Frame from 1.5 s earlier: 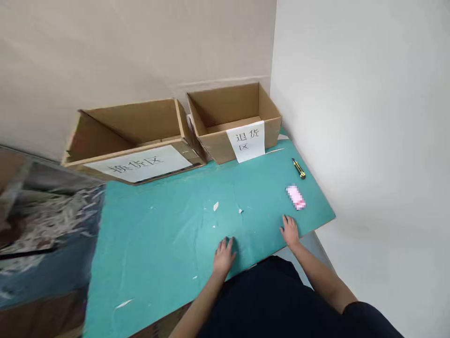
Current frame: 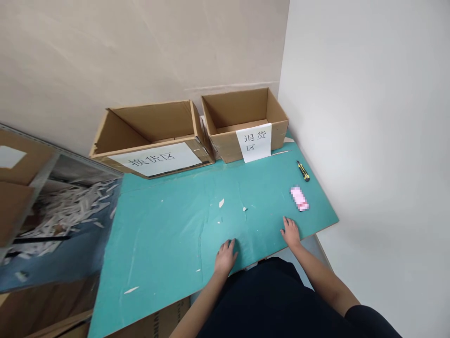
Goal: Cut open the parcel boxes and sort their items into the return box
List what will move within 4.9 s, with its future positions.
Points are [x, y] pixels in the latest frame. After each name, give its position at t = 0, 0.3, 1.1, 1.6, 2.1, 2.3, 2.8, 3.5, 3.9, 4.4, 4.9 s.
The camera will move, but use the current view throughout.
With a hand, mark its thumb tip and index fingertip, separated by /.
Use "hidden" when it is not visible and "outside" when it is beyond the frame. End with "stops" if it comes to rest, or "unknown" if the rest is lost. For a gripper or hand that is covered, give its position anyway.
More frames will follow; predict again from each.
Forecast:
wide cardboard parcel with one white label: hidden hidden hidden outside outside outside outside outside outside outside [130, 243]
left hand: [233, 253]/[234, 240] [233, 255]/[234, 242] [233, 254]/[234, 242] [222, 260]/[218, 249] [213, 271]/[206, 259] [200, 278]/[192, 266] outside outside outside outside [84, 279]/[91, 260]
right hand: [283, 229]/[283, 217] [283, 231]/[282, 219] [282, 231]/[281, 219] [267, 228]/[265, 218] [254, 230]/[253, 220] [245, 236]/[245, 224] [168, 286]/[171, 265] outside outside outside/[18, 326] [156, 243]/[174, 218]

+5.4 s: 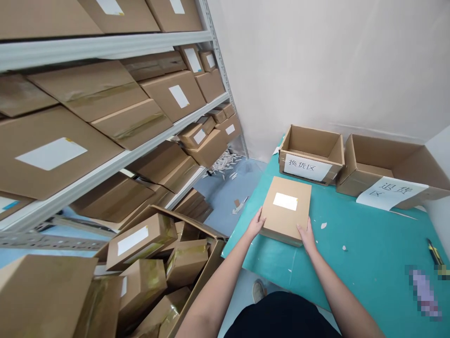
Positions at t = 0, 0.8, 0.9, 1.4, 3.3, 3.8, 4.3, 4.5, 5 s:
large cardboard parcel with overlapping white labels: [44, 297] [44, 297] [44, 297] [44, 297] [27, 303] [223, 207] [347, 216] [364, 221] [349, 230]
left hand: [266, 216]/[263, 206] [251, 226]/[250, 215] [236, 231]/[235, 220] outside outside [133, 259]/[131, 238] [307, 218]/[299, 200] [330, 212]/[322, 199] [326, 206]/[324, 200]
right hand: [298, 224]/[307, 215] [292, 222]/[298, 210] [281, 222]/[283, 209] [135, 273]/[141, 257] [23, 320]/[57, 264] [246, 243]/[259, 209] [404, 268]/[410, 245] [417, 270]/[425, 253] [367, 262]/[380, 260]

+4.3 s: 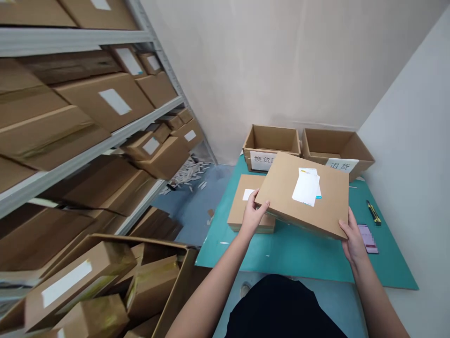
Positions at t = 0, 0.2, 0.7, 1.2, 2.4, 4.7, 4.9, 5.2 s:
large cardboard parcel with overlapping white labels: [304, 194] [322, 194] [315, 205] [309, 207] [300, 203] hidden hidden hidden
left hand: [267, 200]/[261, 188] [288, 193]/[283, 185] [290, 192]/[289, 187] [286, 194]/[285, 185] [284, 223]/[283, 212] unknown
right hand: [339, 218]/[344, 202] [351, 219]/[357, 206] [325, 227]/[335, 224] [329, 227]/[337, 224] [313, 212]/[319, 204] outside outside outside

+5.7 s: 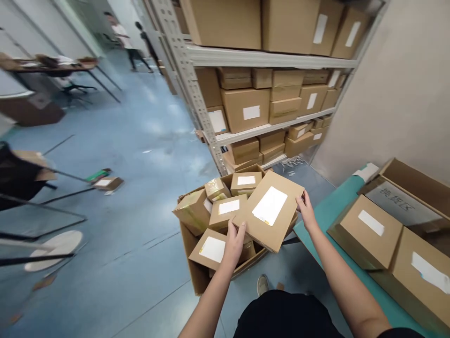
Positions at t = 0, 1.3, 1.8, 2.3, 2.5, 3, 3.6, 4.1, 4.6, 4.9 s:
small taped cardboard parcel with white label: [269, 209] outside outside outside outside outside outside outside outside outside
left hand: [243, 222]/[238, 214] outside outside outside outside outside/[442, 312] outside/[434, 305] outside/[438, 302] outside/[434, 296] outside/[433, 294]
right hand: [297, 196]/[300, 186] outside unknown

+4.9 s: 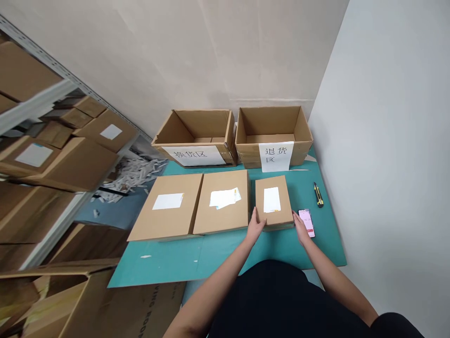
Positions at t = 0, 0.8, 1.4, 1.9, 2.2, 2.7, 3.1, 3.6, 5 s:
small taped cardboard parcel with white label: [273, 202] [273, 204] [275, 208] [275, 208] [275, 210] [271, 210] [268, 209] [266, 209] [274, 213]
left hand: [264, 218]/[254, 207] [266, 219]/[260, 211] [265, 222]/[261, 208] [265, 225]/[260, 212] [266, 227]/[263, 213] [270, 224]/[262, 210] [273, 223]/[257, 212] [277, 228]/[267, 210] [268, 231]/[257, 214]
right hand: [293, 214]/[289, 210] [286, 224]/[287, 216] [289, 220]/[289, 212] [288, 224]/[290, 213] [287, 227]/[289, 216] [283, 230]/[285, 217] [280, 228]/[278, 218] [283, 222]/[278, 222] [289, 229]/[290, 219]

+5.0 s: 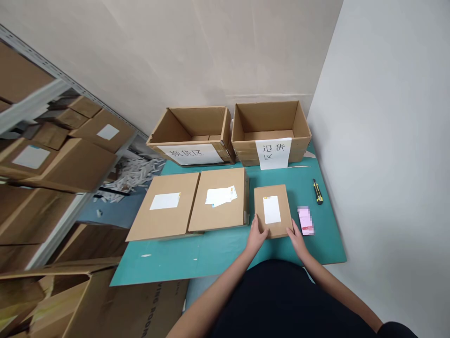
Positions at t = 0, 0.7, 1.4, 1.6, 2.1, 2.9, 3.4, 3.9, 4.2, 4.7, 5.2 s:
left hand: [266, 228]/[256, 212] [276, 224]/[264, 213] [270, 225]/[263, 206] [264, 221]/[259, 207] [261, 199]/[256, 189] [258, 210]/[253, 202] [262, 208]/[257, 194] [262, 219]/[258, 208] [263, 224]/[258, 211] [262, 227]/[259, 214] [262, 201]/[259, 196]
right hand: [288, 227]/[289, 217] [278, 236]/[280, 221] [286, 215]/[285, 209] [283, 216]/[284, 209] [280, 193]/[281, 185] [287, 209]/[287, 201] [284, 204]/[287, 189] [288, 218]/[289, 205] [285, 222]/[287, 208] [284, 222]/[286, 211] [282, 197]/[281, 193]

